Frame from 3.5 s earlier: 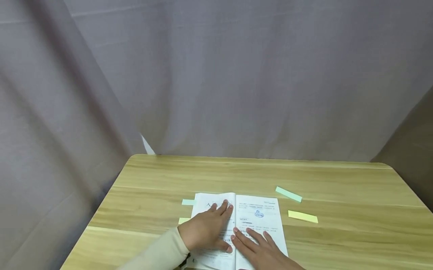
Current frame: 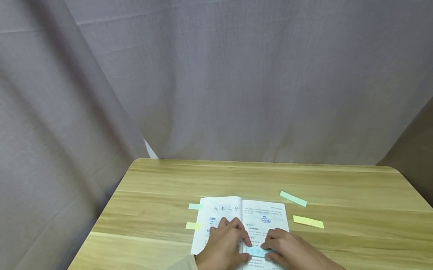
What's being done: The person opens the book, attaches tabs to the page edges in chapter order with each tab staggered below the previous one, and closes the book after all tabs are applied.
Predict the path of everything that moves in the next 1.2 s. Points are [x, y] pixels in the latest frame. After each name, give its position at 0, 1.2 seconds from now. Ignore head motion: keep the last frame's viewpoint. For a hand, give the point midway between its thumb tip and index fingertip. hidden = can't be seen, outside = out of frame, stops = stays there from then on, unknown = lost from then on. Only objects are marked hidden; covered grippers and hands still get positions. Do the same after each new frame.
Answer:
right hand: [271, 252] [258, 239]

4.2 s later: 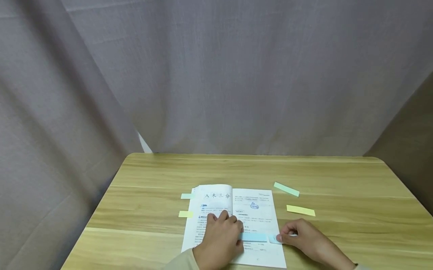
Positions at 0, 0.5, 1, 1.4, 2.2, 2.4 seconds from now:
right hand: [286, 237] [289, 239] [287, 238] [291, 228] [258, 237] [264, 237]

